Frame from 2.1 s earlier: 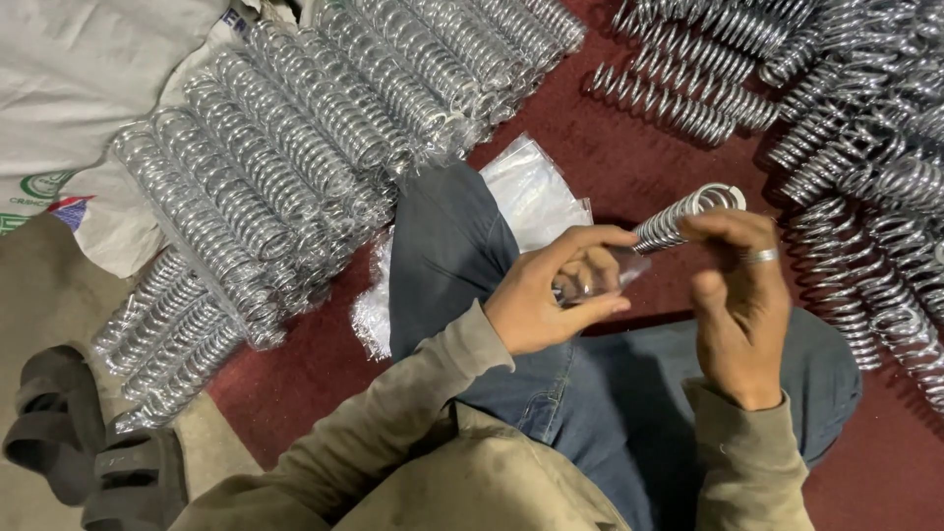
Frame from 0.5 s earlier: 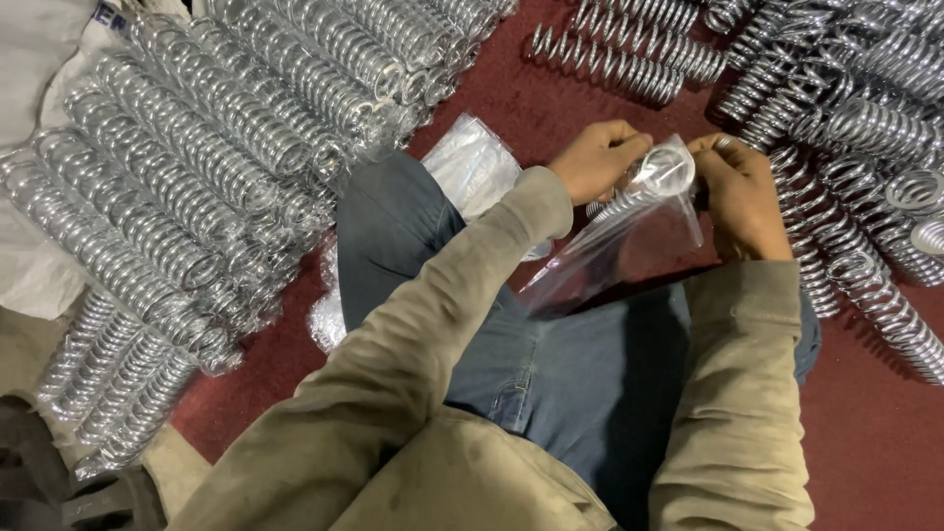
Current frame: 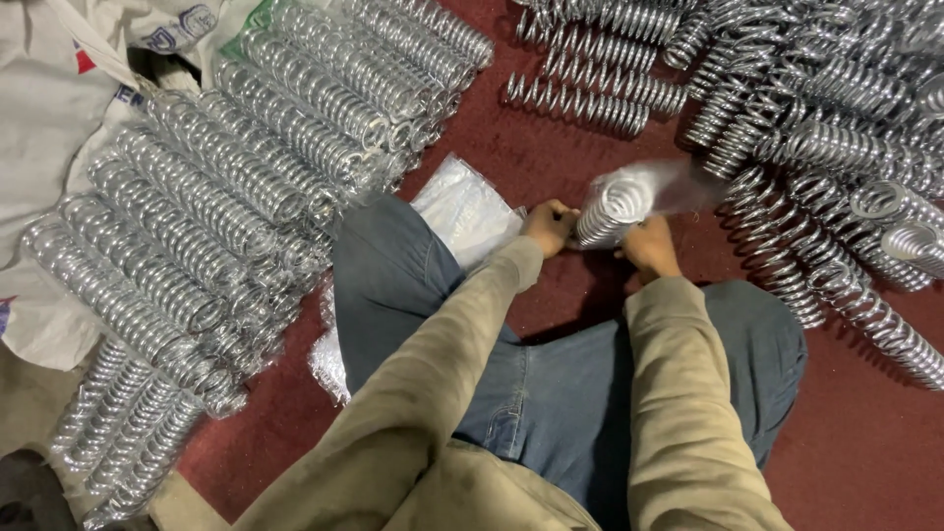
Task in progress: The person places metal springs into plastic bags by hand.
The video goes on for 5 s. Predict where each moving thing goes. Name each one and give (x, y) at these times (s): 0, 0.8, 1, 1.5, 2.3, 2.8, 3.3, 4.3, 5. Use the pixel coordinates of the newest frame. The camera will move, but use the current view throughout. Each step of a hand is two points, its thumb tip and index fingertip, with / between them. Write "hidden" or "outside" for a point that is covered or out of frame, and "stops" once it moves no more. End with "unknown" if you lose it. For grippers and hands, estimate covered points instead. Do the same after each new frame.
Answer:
chrome coil spring: (612, 209) (587, 186) (583, 233) (573, 290) (291, 137) hidden hidden hidden hidden
clear plastic bag: (631, 199) (589, 175) (584, 229) (575, 291) (292, 135) hidden hidden hidden hidden
chrome coil spring: (878, 324) (878, 324) (878, 324) (878, 324) (859, 296) (818, 246) (593, 197) stops
clear plastic bag: hidden hidden hidden hidden hidden hidden (448, 149) (537, 321) (608, 205)
left hand: (574, 211)/(572, 216) (591, 241)/(561, 215) (579, 281)/(579, 222) (631, 314)/(640, 286) (364, 176)/(324, 122) (463, 192)/(442, 171) (447, 158)/(438, 146) (539, 212)/(575, 252) (581, 172)/(584, 185)
right hand: (616, 223)/(608, 222) (564, 275)/(598, 216) (606, 226)/(598, 216) (614, 301)/(622, 238) (833, 254)/(875, 269) (856, 215)/(851, 232) (633, 160)/(618, 167) (597, 254)/(598, 258) (619, 172)/(609, 176)

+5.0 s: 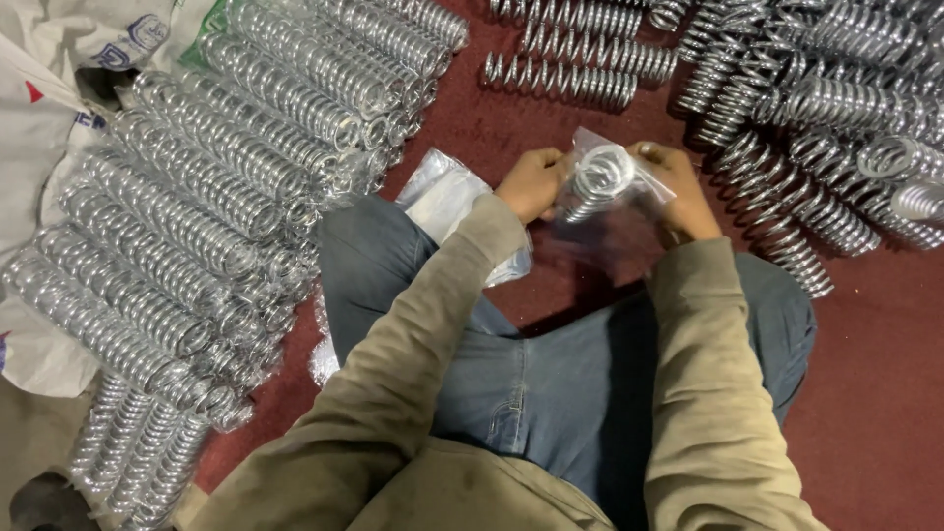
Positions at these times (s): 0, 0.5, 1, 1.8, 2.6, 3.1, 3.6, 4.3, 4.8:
chrome coil spring: (594, 184) (596, 187) (594, 155) (589, 314) (233, 72) stops
clear plastic bag: (608, 199) (571, 174) (601, 134) (586, 316) (233, 72) stops
chrome coil spring: (833, 109) (833, 109) (833, 109) (833, 109) (821, 39) (691, 122) (564, 197) (554, 196) (554, 196)
clear plastic bag: hidden hidden hidden hidden hidden (434, 174) (443, 115) (545, 346) (488, 314)
left hand: (577, 162)/(582, 174) (557, 208)/(559, 191) (594, 219)/(565, 200) (624, 322)/(624, 277) (398, 184)/(391, 148) (414, 180)/(417, 182) (411, 126)/(423, 98) (525, 277)/(543, 259) (535, 219)/(548, 233)
right hand: (618, 160)/(608, 164) (611, 208)/(621, 189) (566, 259)/(602, 199) (613, 304)/(613, 223) (753, 46)/(783, 22) (682, 130)/(714, 113) (545, 215)/(587, 183) (574, 256)/(583, 253) (564, 255)/(565, 258)

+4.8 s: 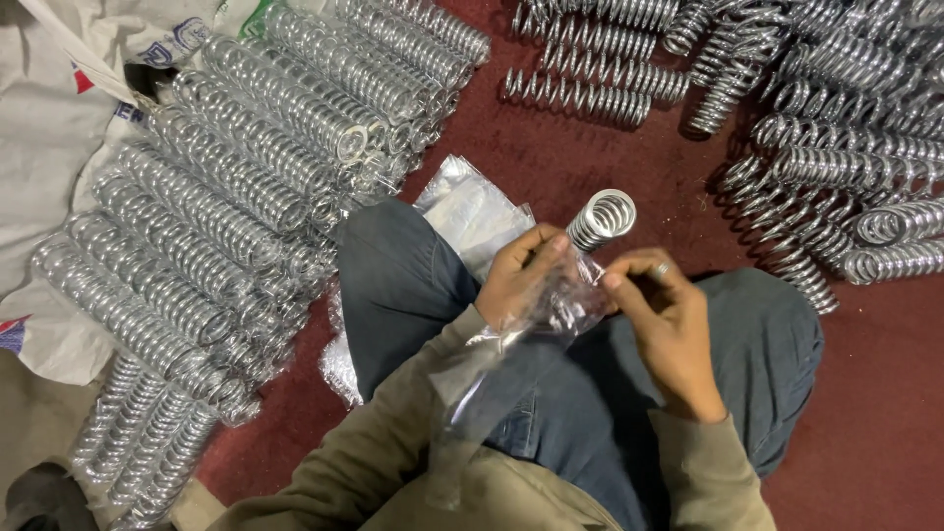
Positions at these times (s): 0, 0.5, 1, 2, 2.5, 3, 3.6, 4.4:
chrome coil spring: (597, 221) (597, 221) (599, 214) (549, 243) (521, 204) (322, 94) hidden hidden
clear plastic bag: (524, 332) (578, 258) (605, 209) (574, 230) (537, 190) (336, 86) hidden hidden
chrome coil spring: (900, 223) (900, 223) (900, 223) (900, 223) (900, 223) (897, 216) (709, 172) (577, 191)
clear plastic bag: hidden hidden hidden hidden hidden hidden (448, 175) (529, 283)
left hand: (572, 239)/(583, 253) (568, 212)/(566, 216) (555, 233)/(558, 208) (607, 238)/(606, 205) (569, 201)/(571, 174) (411, 133)/(388, 70) (432, 178)/(438, 175) (503, 236)/(521, 224)
right hand: (603, 276)/(603, 278) (611, 210)/(601, 218) (606, 237)/(610, 237) (574, 245)/(575, 240) (624, 259)/(654, 223) (838, 214)/(914, 203) (734, 135)/(755, 165) (580, 207)/(580, 212)

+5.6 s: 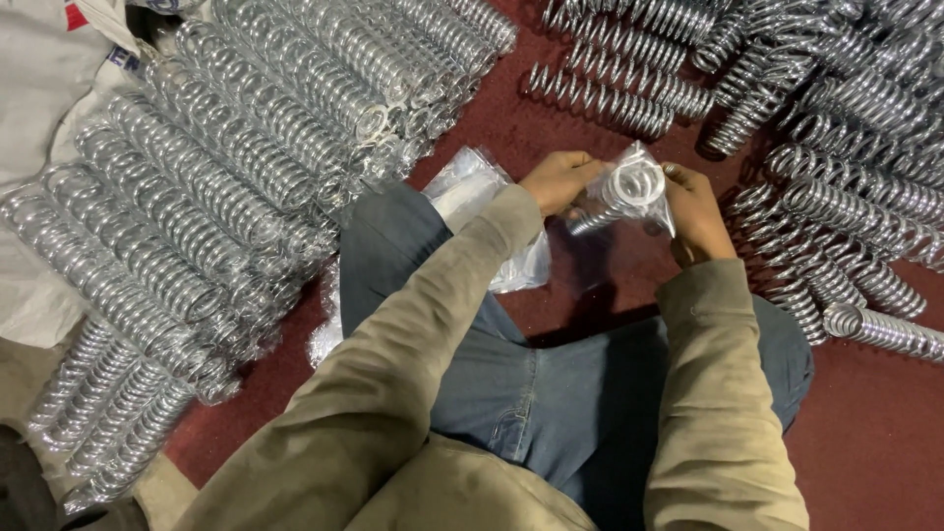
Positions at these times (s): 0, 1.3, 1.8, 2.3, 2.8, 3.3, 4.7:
chrome coil spring: (617, 198) (604, 234) (608, 307) (499, 23) hidden hidden hidden
clear plastic bag: (622, 199) (604, 235) (608, 308) (501, 23) hidden hidden hidden
chrome coil spring: (599, 100) (599, 100) (599, 100) (599, 100) (599, 100) (565, 153) (622, 179)
clear plastic bag: hidden hidden hidden hidden hidden (485, 165) (617, 366)
left hand: (605, 172)/(605, 189) (602, 263)/(599, 206) (653, 325)/(660, 285) (491, 58)/(541, 4) (507, 149)/(507, 92) (471, 167)/(472, 172) (602, 279)/(600, 274)
right hand: (645, 177)/(632, 181) (626, 211)/(615, 204) (632, 304)/(644, 233) (628, 339)/(636, 319) (604, 145)/(647, 91) (563, 188)/(596, 160) (631, 258)/(627, 262)

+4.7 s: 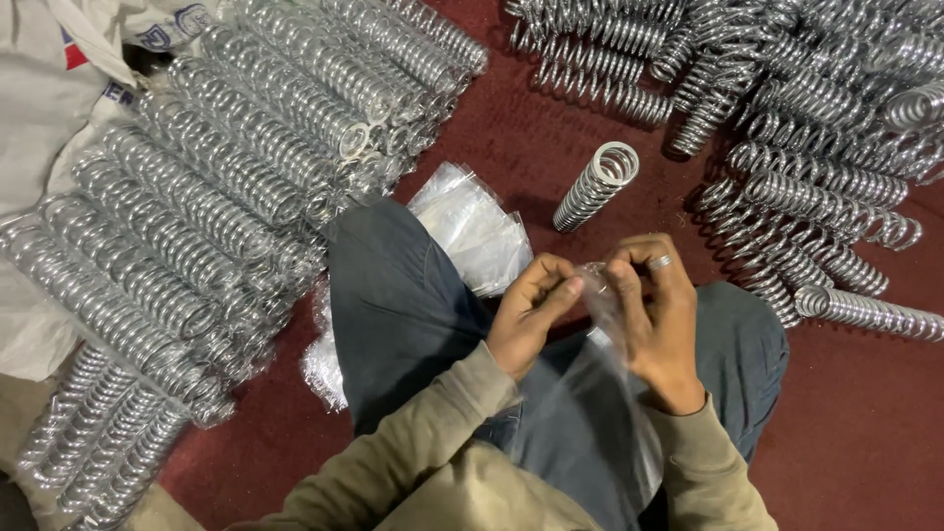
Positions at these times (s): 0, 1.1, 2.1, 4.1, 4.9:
chrome coil spring: (594, 186) (594, 186) (585, 205) hidden hidden
clear plastic bag: (605, 369) (598, 195) (585, 206) hidden hidden
clear plastic bag: hidden hidden hidden (435, 188) (492, 193)
left hand: (583, 282)/(582, 278) (570, 192)/(568, 199) (591, 256)/(579, 197) (419, 192)/(420, 189) (469, 158)/(477, 142)
right hand: (608, 259)/(605, 263) (612, 193)/(612, 196) (613, 215)/(593, 203) unknown

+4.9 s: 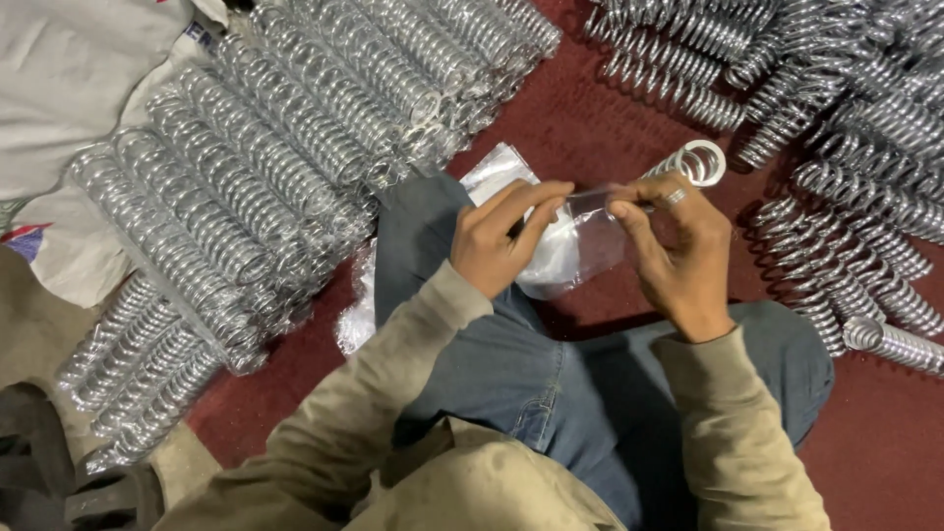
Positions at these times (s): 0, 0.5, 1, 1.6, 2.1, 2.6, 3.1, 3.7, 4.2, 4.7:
chrome coil spring: (679, 171) (679, 171) (679, 171) (679, 171) (665, 187) (667, 148) (713, 186) (690, 230) (669, 279) hidden
clear plastic bag: (578, 239) (608, 364) (582, 337) (659, 206) (652, 202) (656, 139) (689, 184) (668, 226) (654, 278) hidden
left hand: (560, 200)/(574, 187) (639, 301)/(646, 269) (615, 238)/(622, 269) (668, 151)/(658, 172) (600, 209)/(622, 180) (649, 213)/(616, 187) (688, 216)/(691, 161) (702, 230)/(713, 214) (673, 303)/(688, 266) unknown
right hand: (608, 209)/(624, 184) (662, 281)/(660, 288) (644, 294)/(644, 300) (693, 180)/(689, 177) (653, 220)/(658, 215) (617, 244)/(655, 188) (723, 183)/(721, 176) (674, 218)/(669, 217) (685, 285)/(686, 232) (853, 357)/(893, 363)

